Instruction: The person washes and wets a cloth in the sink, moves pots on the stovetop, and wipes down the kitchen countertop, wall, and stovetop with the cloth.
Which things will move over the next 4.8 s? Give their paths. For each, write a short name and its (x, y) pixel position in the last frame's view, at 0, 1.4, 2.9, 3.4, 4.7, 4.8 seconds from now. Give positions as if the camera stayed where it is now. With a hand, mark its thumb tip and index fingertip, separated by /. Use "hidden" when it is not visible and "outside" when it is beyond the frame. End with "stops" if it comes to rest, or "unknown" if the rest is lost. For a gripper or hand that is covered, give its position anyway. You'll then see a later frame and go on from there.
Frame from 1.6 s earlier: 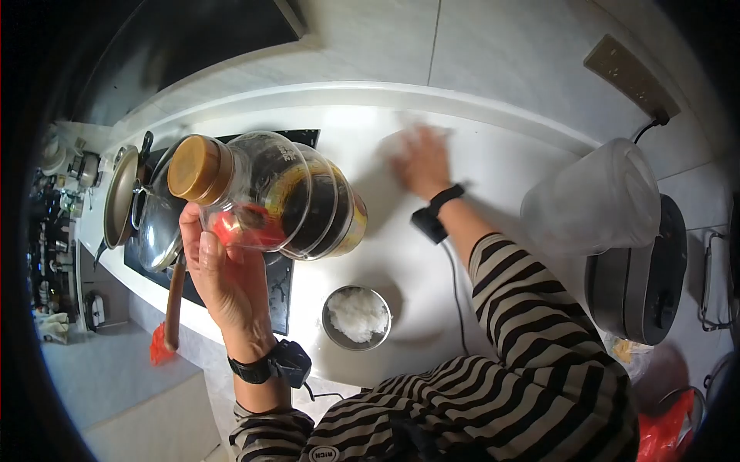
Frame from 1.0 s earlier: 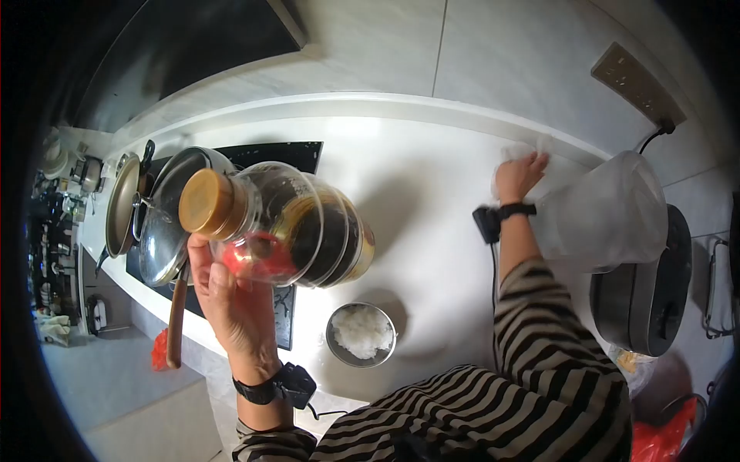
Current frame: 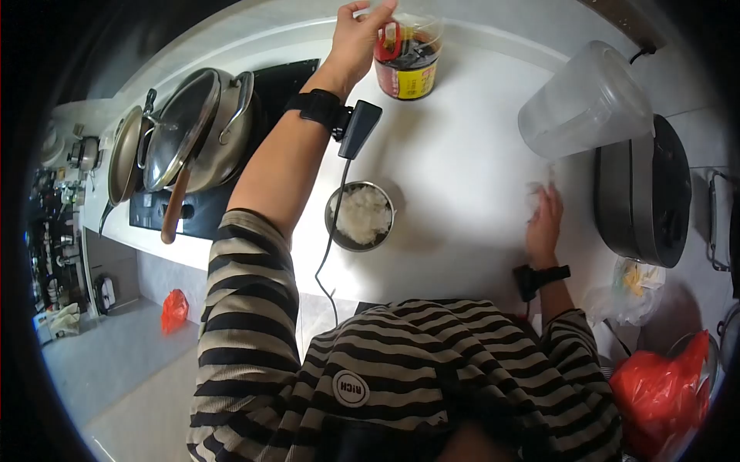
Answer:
small steel bowl of white food: (360, 216) (352, 172) (444, 158) stops
white cleaning cloth: (540, 194) (491, 251) (289, 240) (316, 94) (242, 249) (244, 263)
left hand: (385, 9)/(370, 9) (358, 201)/(364, 134) (230, 297)/(219, 280) (247, 257)/(227, 238) (239, 260)/(223, 241) (239, 260)/(223, 241)
right hand: (534, 207)/(536, 186) (496, 273)/(490, 258) (294, 265)/(292, 242) (316, 117)/(316, 90) (261, 264)/(251, 256) (261, 265)/(251, 258)

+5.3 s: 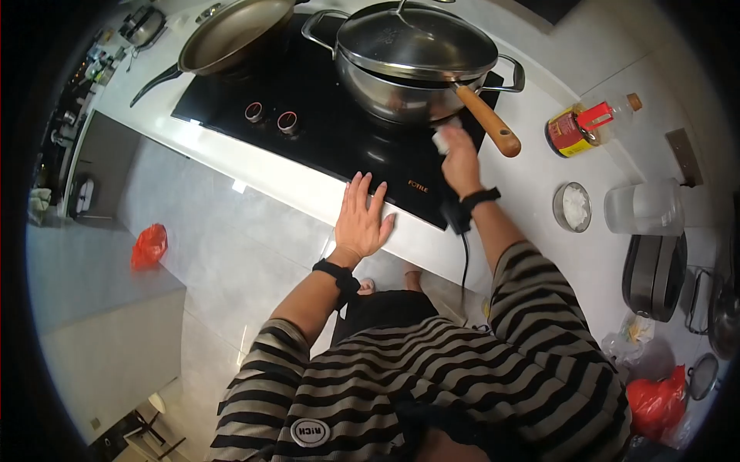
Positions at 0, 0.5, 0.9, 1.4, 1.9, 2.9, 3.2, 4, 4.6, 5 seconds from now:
white cleaning cloth: (445, 137) (432, 146) (430, 148) (441, 137) (435, 147) (421, 163) (428, 230) (535, 169) (518, 77) (481, 54)
right hand: (453, 151)/(443, 133) (449, 160)/(436, 146) (449, 159)/(437, 148) (450, 153)/(441, 143) (449, 160)/(440, 152) (446, 178)/(425, 162) (456, 228)/(438, 214) (525, 175)/(543, 164) (515, 85)/(515, 73) (490, 67)/(478, 50)

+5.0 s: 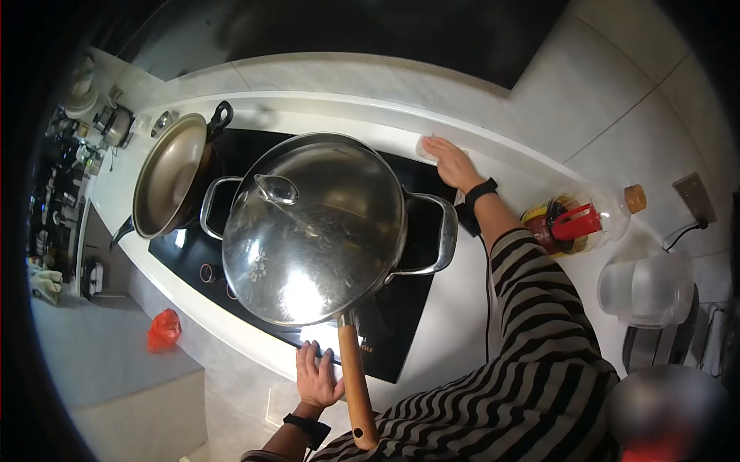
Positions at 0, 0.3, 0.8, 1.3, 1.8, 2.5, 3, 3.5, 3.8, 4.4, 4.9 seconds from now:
white cleaning cloth: (427, 147) (374, 137) (466, 212) (369, 149) (373, 248) (381, 396) (349, 389) (219, 325) (209, 321) (287, 389) (213, 345)
left hand: (347, 376)/(327, 350) (347, 374)/(327, 350) (346, 376)/(325, 351) (346, 375)/(320, 349) (346, 378)/(326, 354) (326, 385)/(309, 366) (299, 431)/(281, 414) (259, 422)/(244, 407) (252, 427)/(237, 416) (250, 432)/(235, 421) (208, 400)/(197, 389)
right hand: (441, 161)/(423, 143) (399, 152)/(371, 144) (467, 216)/(459, 209) (381, 165)/(363, 154) (423, 258)/(402, 249) (407, 400)/(393, 388) (349, 416)/(349, 395) (228, 351)/(217, 325) (220, 318)/(204, 317) (292, 395)/(285, 389) (213, 338)/(186, 321)

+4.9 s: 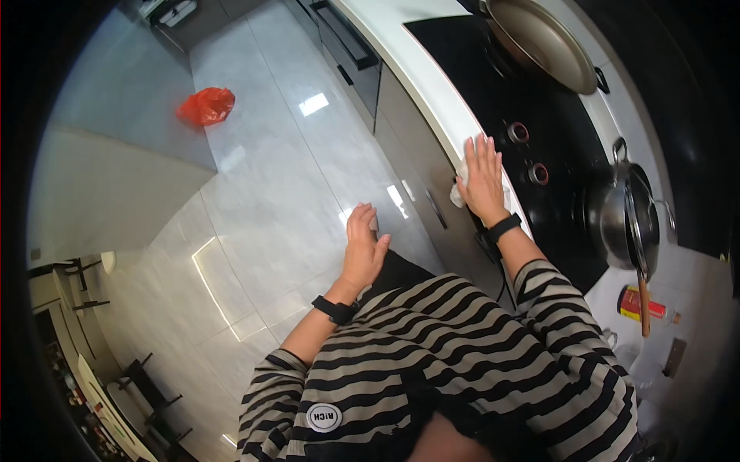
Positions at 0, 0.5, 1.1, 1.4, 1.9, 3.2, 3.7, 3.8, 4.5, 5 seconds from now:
white cleaning cloth: (465, 185) (387, 52) outside outside (501, 91) (575, 269) (541, 204) (547, 231) (568, 150) (580, 150)
left hand: (388, 233)/(373, 207) (302, 105)/(291, 92) (274, 9)/(275, 5) outside (502, 78)/(511, 75) (479, 145)/(491, 119) (477, 137)/(490, 115) (476, 127)/(488, 106) (464, 100)/(477, 76) (441, 62)/(460, 45)
right hand: (461, 177)/(470, 139) (376, 48)/(382, 21) outside outside (529, 110)/(528, 117) (585, 263)/(593, 268) (537, 198)/(560, 203) (547, 232)/(568, 241) (568, 144)/(587, 153) (568, 131)/(583, 139)

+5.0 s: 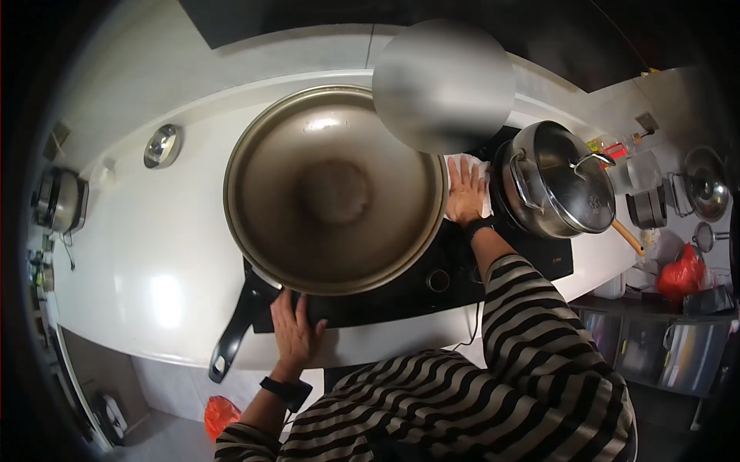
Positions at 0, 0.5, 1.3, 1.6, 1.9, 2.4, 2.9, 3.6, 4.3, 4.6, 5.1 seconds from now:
white cleaning cloth: (467, 181) (457, 134) (491, 117) (499, 117) (508, 113) (494, 110) (448, 109) (487, 92) (475, 97) (471, 132) (526, 259)
left hand: (326, 324)/(307, 295) (328, 332)/(306, 310) (331, 332)/(323, 310) (334, 324)/(327, 302) (334, 321)/(328, 300) (330, 321)/(323, 301) (328, 330)/(309, 304) (326, 330)/(304, 305) (321, 337)/(309, 315) (325, 327)/(303, 297) (331, 327)/(309, 299)
right hand: (440, 182)/(453, 160) (459, 137)/(487, 135) (497, 119)/(514, 131) (509, 116)/(521, 126) (520, 115)/(529, 124) (502, 108)/(515, 118) (428, 111)/(435, 99) (485, 102)/(493, 102) (464, 105)/(468, 106) (452, 145)/(449, 134) (511, 259)/(501, 244)

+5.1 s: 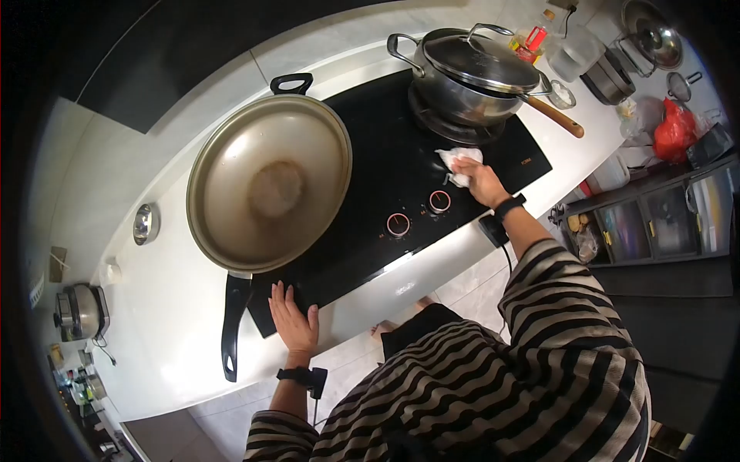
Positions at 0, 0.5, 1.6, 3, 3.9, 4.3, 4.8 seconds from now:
white cleaning cloth: (461, 163) (517, 171) hidden hidden hidden hidden hidden
lidded steel pot with wooden handle: (474, 76) (473, 81) (521, 139) outside outside outside outside
left hand: (316, 304)/(289, 287) (448, 111)/(415, 90) (464, 217)/(461, 219) unknown
right hand: (469, 177)/(452, 168) (542, 136)/(537, 135) (601, 89)/(597, 92) outside (123, 461)/(124, 461) outside (153, 458)/(151, 457)

